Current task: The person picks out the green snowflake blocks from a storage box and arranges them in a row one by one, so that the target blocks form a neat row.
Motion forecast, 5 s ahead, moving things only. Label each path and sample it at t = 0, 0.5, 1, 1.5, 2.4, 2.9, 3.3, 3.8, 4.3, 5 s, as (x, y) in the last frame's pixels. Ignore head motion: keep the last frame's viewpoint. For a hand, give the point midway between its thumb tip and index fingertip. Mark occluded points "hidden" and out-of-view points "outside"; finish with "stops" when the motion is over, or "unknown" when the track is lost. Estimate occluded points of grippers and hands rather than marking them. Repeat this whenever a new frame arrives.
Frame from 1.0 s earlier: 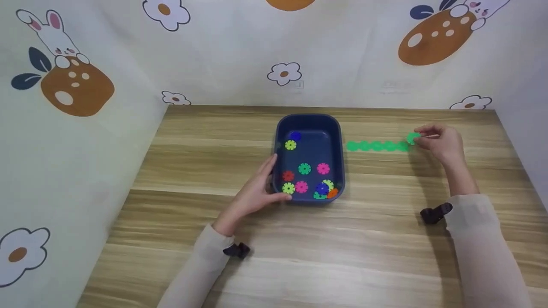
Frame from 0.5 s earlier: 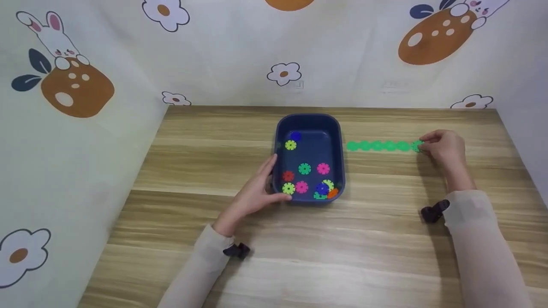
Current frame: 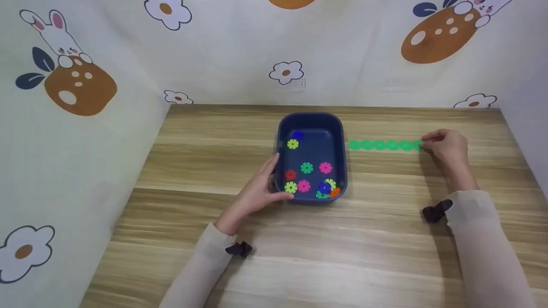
green snowflake block: (307, 168) (307, 168) (307, 168) (307, 168) (307, 168) (305, 169) (301, 171) (298, 166) (310, 150) (354, 127)
right hand: (419, 144) (409, 128) (368, 127) (336, 135) (299, 165) (301, 172) (297, 171) (295, 164) (307, 148) (353, 124)

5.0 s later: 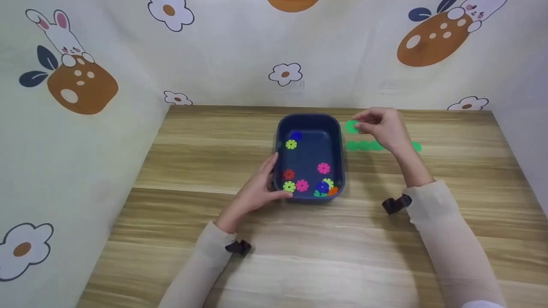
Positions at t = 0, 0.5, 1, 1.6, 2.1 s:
green snowflake block: (352, 127) (394, 121) (424, 133) (428, 147) (428, 148)
right hand: (351, 125) (393, 120) (423, 132) (426, 146) (428, 149)

